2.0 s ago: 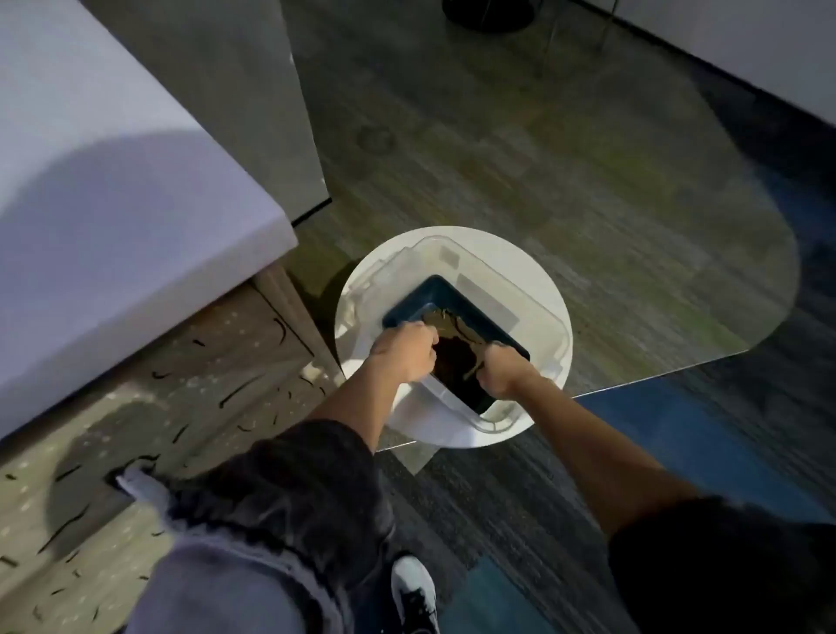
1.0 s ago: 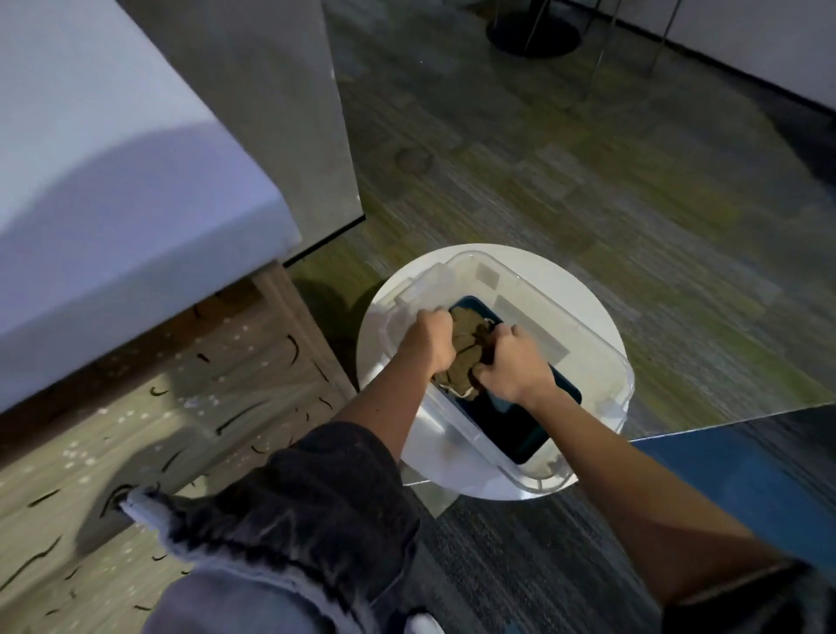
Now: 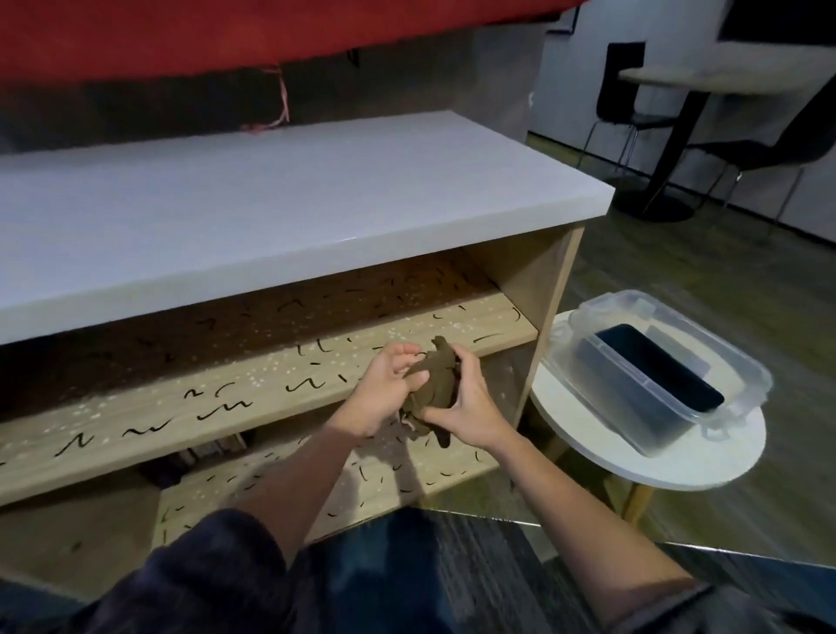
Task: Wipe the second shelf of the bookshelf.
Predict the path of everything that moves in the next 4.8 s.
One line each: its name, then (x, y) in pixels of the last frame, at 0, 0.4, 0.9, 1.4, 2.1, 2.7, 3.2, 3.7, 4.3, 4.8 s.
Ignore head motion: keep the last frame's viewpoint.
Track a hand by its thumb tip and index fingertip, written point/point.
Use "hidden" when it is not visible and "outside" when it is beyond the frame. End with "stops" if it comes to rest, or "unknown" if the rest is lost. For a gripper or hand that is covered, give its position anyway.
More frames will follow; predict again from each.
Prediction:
brown cloth rag: (435, 386) (450, 330) (456, 302) (423, 334) (417, 350) (406, 356) (418, 342) (454, 294) (397, 329) (386, 375)
left hand: (423, 374)/(422, 352) (418, 339)/(416, 326) (401, 332)/(390, 305) (399, 330)/(393, 308) (381, 330)/(393, 323) (364, 342)/(367, 327) (366, 340)/(365, 325) (374, 329)/(367, 314) (355, 328)/(361, 313) (353, 349)/(362, 338)
right hand: (412, 409)/(445, 343) (446, 336)/(464, 299) (465, 303)/(462, 297) (436, 329)/(422, 326) (427, 345)/(419, 338) (417, 354)/(411, 342) (431, 335)/(422, 327) (447, 286)/(448, 276) (411, 316)/(396, 319) (400, 370)/(387, 371)

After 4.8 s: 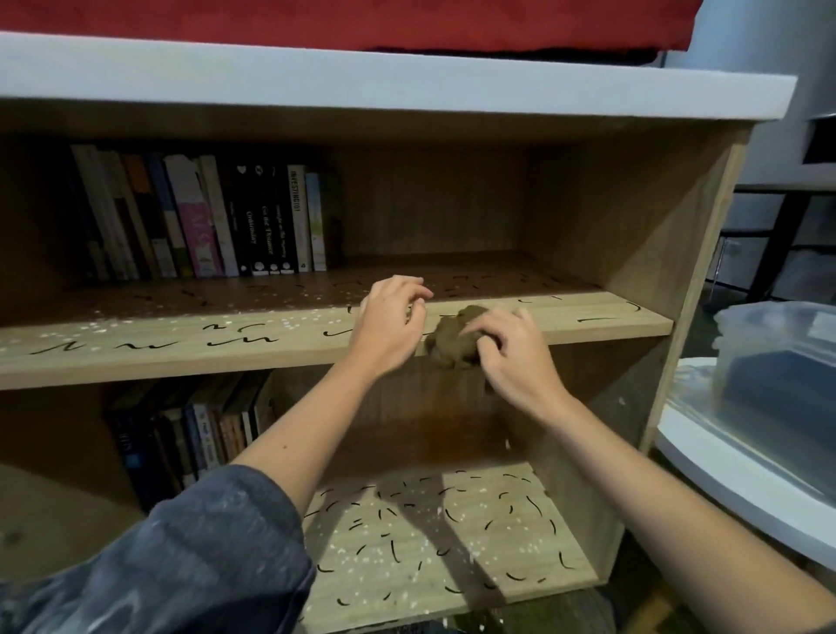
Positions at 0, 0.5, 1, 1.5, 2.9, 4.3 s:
brown cloth rag: (458, 337) (485, 329) (476, 343) (479, 318) (513, 285) (438, 346)
left hand: (420, 292)/(432, 289) (425, 294)/(433, 289) (427, 303)/(434, 297) (428, 300)/(435, 296) (432, 279)/(428, 280) (354, 289)/(368, 280)
right hand: (480, 330)/(461, 334) (502, 342)/(484, 319) (486, 374)/(468, 352) (498, 339)/(480, 316) (501, 259)/(492, 258) (465, 321)/(437, 320)

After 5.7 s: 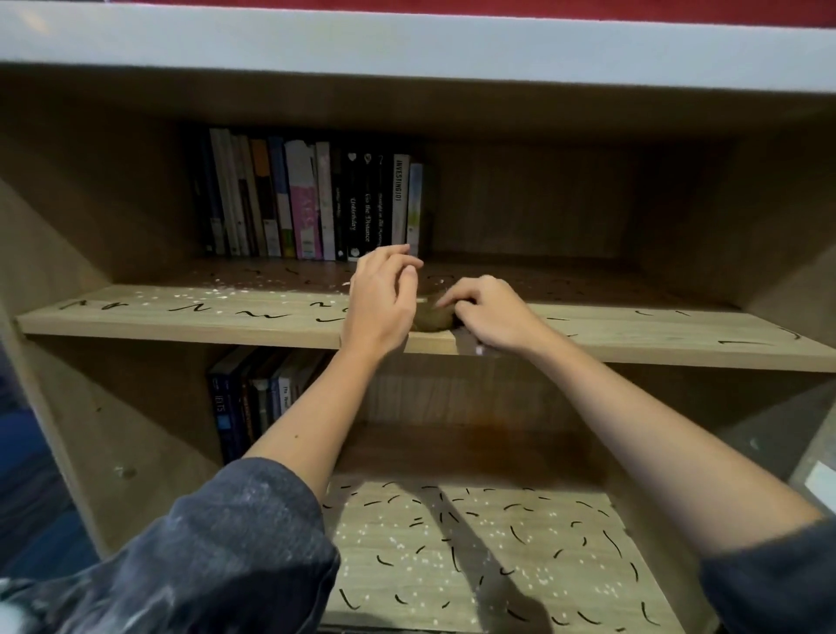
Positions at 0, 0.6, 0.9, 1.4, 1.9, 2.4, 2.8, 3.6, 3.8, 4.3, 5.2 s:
brown cloth rag: (438, 315) (498, 311) (492, 335) (502, 360) (545, 302) (511, 397) (542, 344) (550, 282) (493, 276) (469, 276) (477, 352)
left hand: (410, 264)/(423, 262) (426, 277)/(435, 274) (430, 278)/(437, 277) (433, 280)/(440, 278) (466, 279)/(469, 280) (466, 279)/(471, 278) (466, 279)/(470, 277) (430, 263)/(431, 265) (424, 264)/(424, 260) (417, 260)/(420, 251) (427, 286)/(440, 284)
right hand: (458, 303)/(430, 309) (520, 337)/(496, 311) (514, 364)/(495, 336) (528, 367)/(508, 346) (576, 291)/(555, 283) (547, 405)/(517, 390) (541, 381)/(532, 352) (545, 260)/(536, 261) (508, 272)/(495, 277) (483, 268)/(468, 271) (515, 337)/(481, 335)

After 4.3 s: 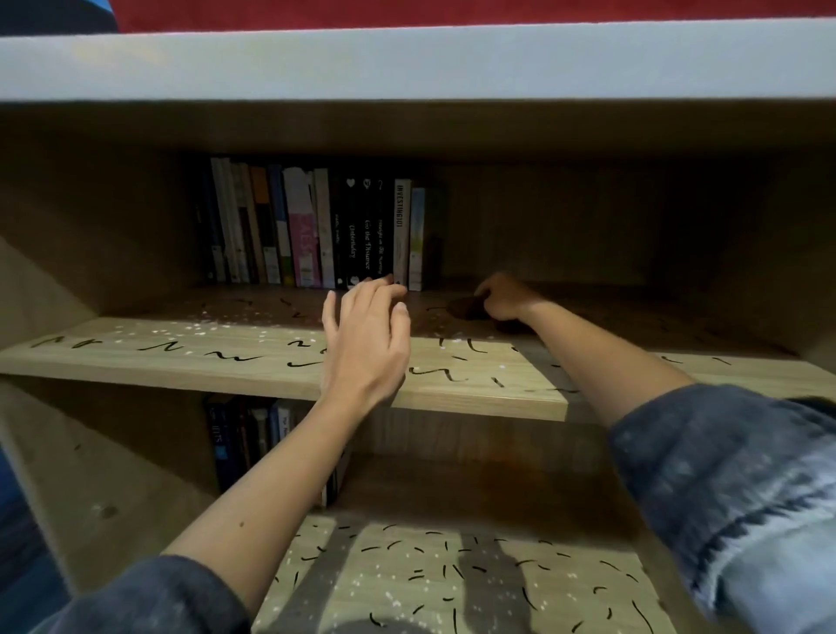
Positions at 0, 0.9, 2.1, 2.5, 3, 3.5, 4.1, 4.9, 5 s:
brown cloth rag: (472, 309) (457, 412) (534, 330) (443, 421) (423, 362) (418, 308) (370, 313) (348, 424) (341, 388)
left hand: (396, 300)/(406, 287) (403, 332)/(424, 326) (416, 327)/(419, 310) (394, 352)/(416, 335) (293, 314)/(312, 301) (301, 298)/(320, 297) (292, 296)/(307, 285) (262, 407)/(277, 353) (262, 414)/(277, 356)
right hand: (486, 301)/(471, 303) (503, 396)/(462, 393) (551, 325)/(538, 315) (474, 436)/(444, 407) (440, 412)/(415, 379) (441, 288)/(421, 267) (388, 307)/(365, 309) (362, 474)/(332, 437) (363, 434)/(335, 396)

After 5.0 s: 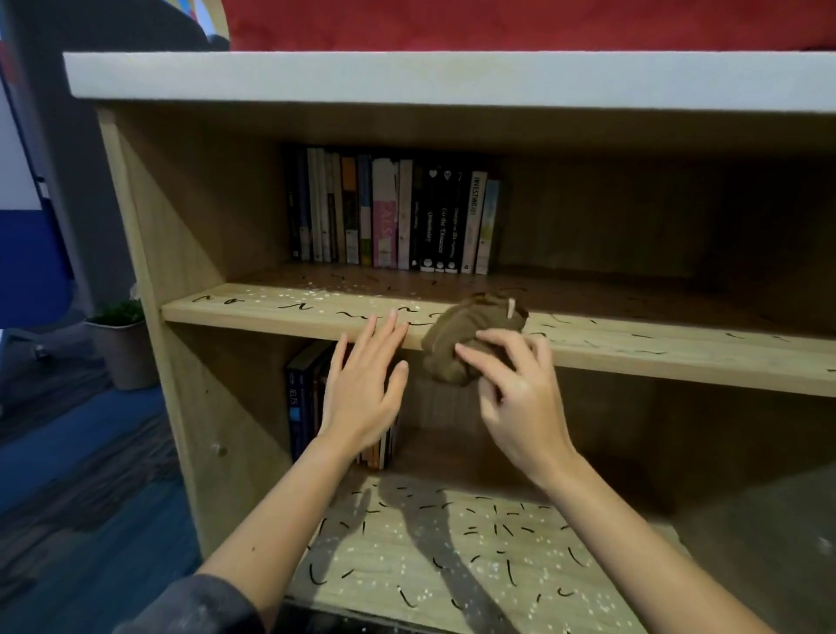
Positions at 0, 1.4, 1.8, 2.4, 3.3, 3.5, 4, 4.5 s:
brown cloth rag: (468, 340) (468, 354) (479, 328) (417, 268) (386, 305) (361, 334) (383, 323) (383, 292)
left hand: (406, 357)/(405, 315) (391, 346)/(405, 331) (388, 335)/(407, 329) (371, 279)/(383, 292) (328, 272)/(349, 265) (338, 281)/(357, 275) (323, 322)/(338, 295) (321, 342)/(328, 300)
right hand: (485, 378)/(464, 346) (481, 385)/(471, 364) (477, 366)/(470, 338) (431, 248)/(422, 241) (410, 293)/(378, 293) (390, 326)/(359, 333) (393, 348)/(392, 318) (393, 333)/(390, 302)

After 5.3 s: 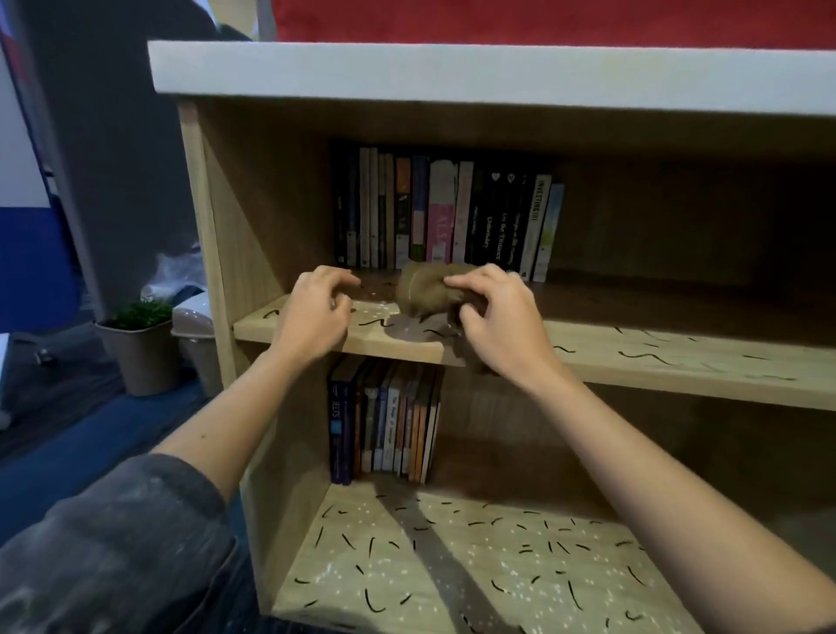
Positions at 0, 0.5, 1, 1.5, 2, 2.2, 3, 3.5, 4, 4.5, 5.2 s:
brown cloth rag: (434, 292) (395, 286) (430, 372) (467, 405) (441, 340) (402, 338) (408, 386) (361, 353) (327, 296) (370, 345) (374, 297)
left hand: (343, 287)/(358, 273) (349, 274)/(351, 254) (354, 279)/(359, 266) (392, 333)/(399, 297) (370, 323)/(375, 284) (324, 297)/(335, 275) (392, 351)/(427, 352) (360, 334)/(353, 315) (315, 286)/(332, 279) (343, 328)/(376, 300) (341, 310)/(373, 273)
right hand: (466, 298)/(446, 271) (408, 281)/(392, 288) (461, 373)/(418, 384) (482, 433)/(464, 404) (464, 358)/(449, 323) (421, 322)/(407, 278) (481, 330)/(472, 311) (395, 308)/(400, 303) (396, 308)/(402, 307) (441, 356)/(452, 325) (450, 380)/(459, 327)

